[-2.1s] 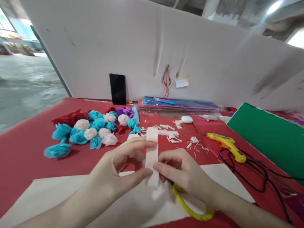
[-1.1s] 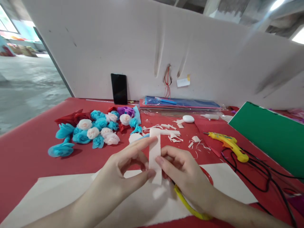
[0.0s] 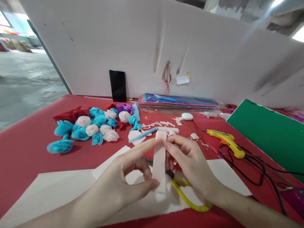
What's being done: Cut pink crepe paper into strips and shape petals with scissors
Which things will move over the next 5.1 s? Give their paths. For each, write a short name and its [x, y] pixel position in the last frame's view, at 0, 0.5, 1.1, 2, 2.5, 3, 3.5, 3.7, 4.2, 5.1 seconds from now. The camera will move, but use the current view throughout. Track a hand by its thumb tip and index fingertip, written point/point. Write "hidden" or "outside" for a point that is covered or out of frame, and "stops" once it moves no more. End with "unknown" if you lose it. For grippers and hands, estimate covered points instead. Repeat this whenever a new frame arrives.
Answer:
folded pale pink crepe paper strip: [160, 161] [156, 154] [161, 165] [164, 173] [156, 155] [148, 139] [138, 120] [144, 109] [146, 114] [147, 116]
scissors with yellow and red handles: [176, 180] [176, 180] [176, 180] [176, 180] [176, 180] [177, 178] [193, 171] [177, 171] [169, 167] [168, 168]
left hand: [155, 179]/[160, 138] [153, 171]/[154, 131] [157, 182]/[163, 138] [152, 187]/[162, 145] [153, 170]/[155, 129] [151, 156]/[145, 118] [147, 133]/[130, 103] [151, 123]/[133, 93] [151, 128]/[139, 99] [151, 134]/[141, 101]
right hand: [162, 141]/[164, 155] [166, 150]/[165, 159] [169, 140]/[165, 142] [170, 144]/[171, 148] [185, 169]/[176, 155] [198, 184]/[174, 168] [186, 187]/[176, 164] [167, 199]/[162, 166] [166, 195]/[157, 167] [161, 193]/[158, 173]

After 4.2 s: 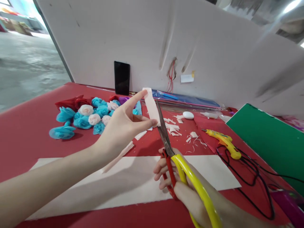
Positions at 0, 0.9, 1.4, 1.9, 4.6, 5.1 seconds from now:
folded pale pink crepe paper strip: [152, 108] [152, 109] [151, 109] [152, 105] [158, 120] [160, 123]
left hand: [156, 121]/[146, 92] [155, 127]/[147, 94] [158, 125]/[146, 94] [157, 126]/[149, 88] [166, 136]/[156, 101] [167, 140]/[157, 105]
right hand: [165, 186]/[157, 159] [161, 183]/[158, 165] [164, 184]/[158, 166] [163, 149]/[156, 160] unknown

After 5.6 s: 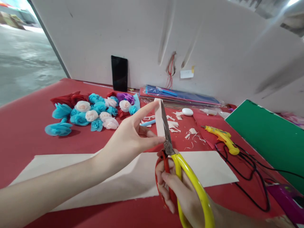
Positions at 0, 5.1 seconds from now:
folded pale pink crepe paper strip: [160, 120] [157, 137]
left hand: [167, 138]/[156, 102] [159, 124]/[155, 137]

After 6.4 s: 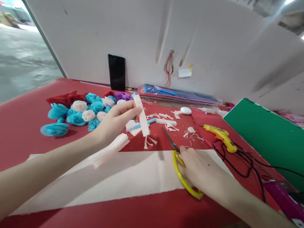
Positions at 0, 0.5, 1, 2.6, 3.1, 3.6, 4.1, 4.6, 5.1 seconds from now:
folded pale pink crepe paper strip: [142, 116] [152, 148] [154, 137] [142, 193] [141, 186] [140, 179] [138, 173] [139, 167] [140, 177]
scissors with yellow and red handles: [177, 153] [173, 159] stops
thin pink crepe paper trimmings: [150, 142] [150, 142] [150, 142] [150, 142] [142, 140] [162, 120] [161, 114] hidden hidden
left hand: [142, 111]/[140, 119] [158, 136]/[151, 146] [162, 139]/[153, 154] [159, 205]/outside unknown
right hand: [183, 165]/[190, 169] [153, 132]/[152, 131] [158, 130]/[161, 134] [154, 135]/[150, 137] [148, 135]/[147, 139] [161, 120]/[161, 124] [164, 105]/[164, 104] [150, 150]/[146, 156] [148, 166]/[150, 168]

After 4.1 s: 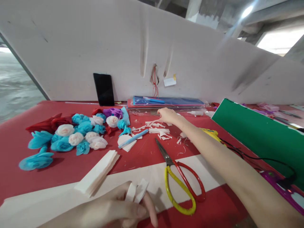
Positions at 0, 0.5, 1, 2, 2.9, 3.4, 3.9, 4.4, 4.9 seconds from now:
folded pale pink crepe paper strip: [133, 194] [134, 187] [136, 197] [140, 184] [140, 176] [139, 176] [138, 181] [134, 175] [133, 192]
loose pale pink crepe paper strip: hidden hidden hidden [145, 192] [149, 186] [152, 185] [154, 174] [150, 190] hidden
left hand: [148, 212]/outside [152, 189]/[143, 209] [156, 192]/[153, 211] [147, 172]/[152, 178] [149, 175]/[149, 176] [149, 176]/[147, 180] [151, 177]/[146, 190] [144, 167]/[141, 185] [144, 168]/[149, 199]
right hand: [154, 115]/[155, 113] [142, 167]/[141, 172] [142, 184]/[145, 185] [148, 175]/[149, 163] [152, 167]/[153, 161] [154, 162]/[155, 158] [156, 155]/[158, 152] [152, 168]/[151, 164] [148, 166]/[149, 169]

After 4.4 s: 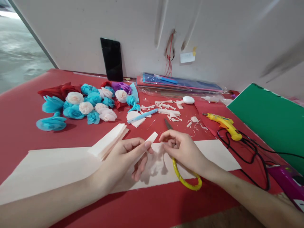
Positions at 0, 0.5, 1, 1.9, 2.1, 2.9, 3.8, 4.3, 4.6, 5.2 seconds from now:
folded pale pink crepe paper strip: [144, 148] [143, 163] [144, 165] [155, 157] [146, 140] [156, 141] [137, 123] [141, 125] stops
scissors with yellow and red handles: [176, 149] [176, 149] [176, 149] [176, 149] [179, 147] [187, 141] [187, 153] [186, 162] stops
left hand: [155, 141]/[150, 158] [155, 143]/[159, 172] [158, 148]/[164, 174] [158, 153]/[148, 171] [149, 136]/[145, 155] [159, 136]/[163, 154] [140, 122]/[142, 134] [142, 122]/[144, 138] [144, 122]/[143, 139] [141, 123]/[141, 139]
right hand: [161, 145]/[161, 141] [159, 142]/[160, 145] [165, 148]/[163, 151] [167, 145]/[166, 143] [183, 155]/[179, 142] [188, 150]/[188, 149] unknown

